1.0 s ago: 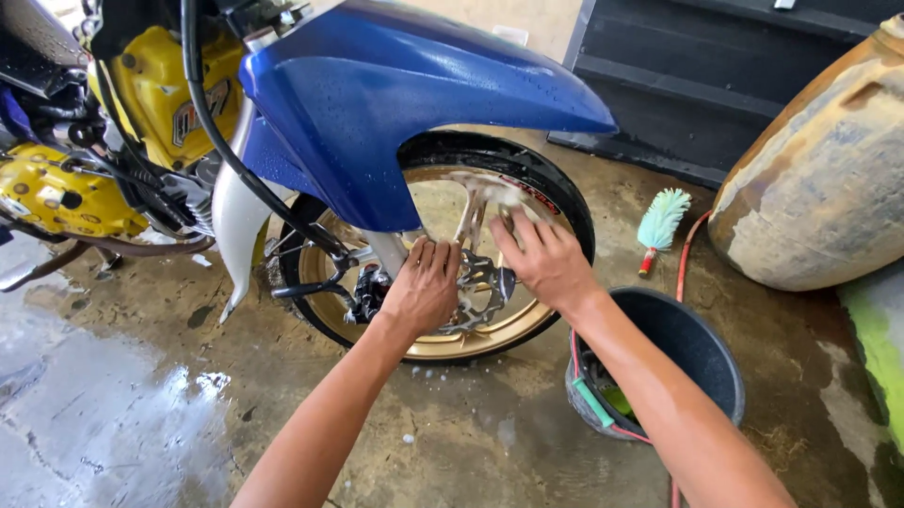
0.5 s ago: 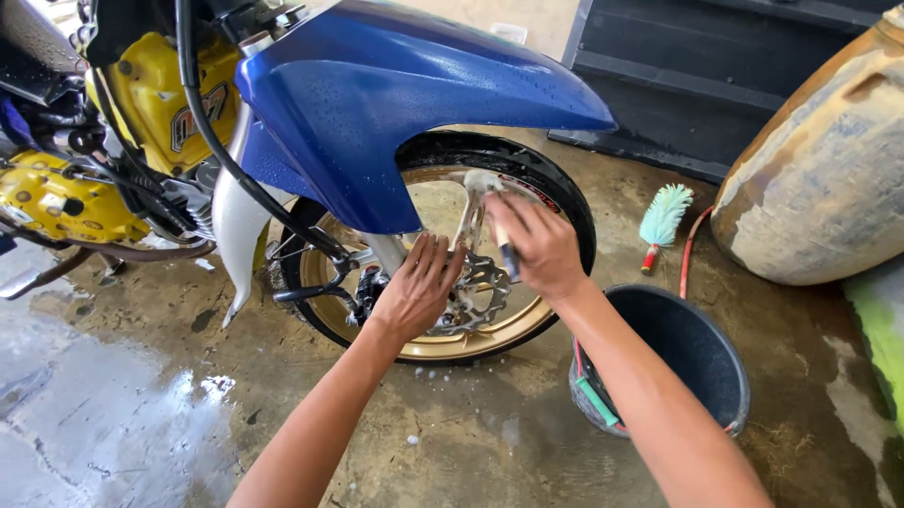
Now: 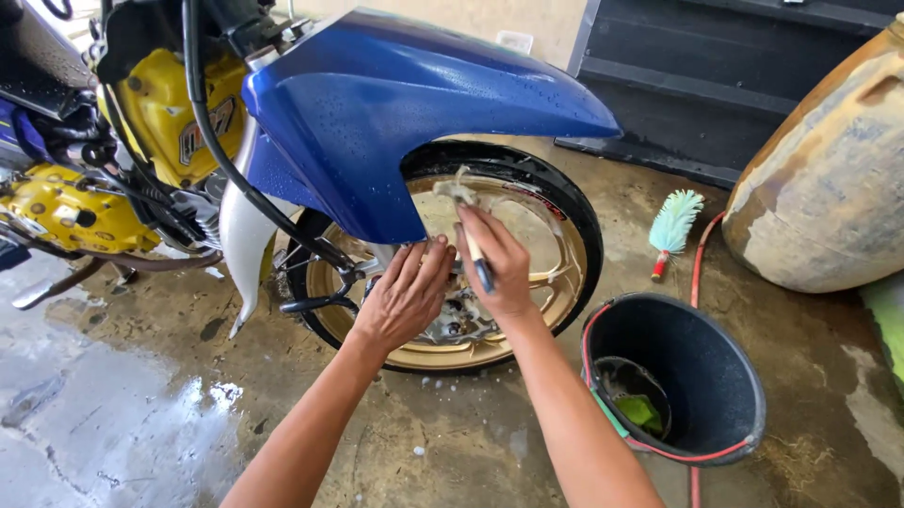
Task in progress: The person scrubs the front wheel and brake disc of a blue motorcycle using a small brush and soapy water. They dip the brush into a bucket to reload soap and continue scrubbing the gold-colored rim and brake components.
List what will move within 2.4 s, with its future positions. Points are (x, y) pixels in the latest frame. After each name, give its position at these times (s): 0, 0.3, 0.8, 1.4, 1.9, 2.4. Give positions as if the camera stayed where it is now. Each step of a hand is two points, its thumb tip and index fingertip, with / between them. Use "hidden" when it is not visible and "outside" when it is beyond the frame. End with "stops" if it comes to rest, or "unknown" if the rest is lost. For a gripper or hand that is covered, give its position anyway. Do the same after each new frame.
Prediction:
small wooden-handled paintbrush: (470, 237) (532, 238) (527, 243) (507, 234) (534, 259) (549, 262)
right hand: (456, 227)/(453, 204) (515, 236)/(523, 221) (520, 245)/(513, 226) (506, 232)/(496, 216) (535, 246)/(535, 230) (557, 264)/(553, 243)

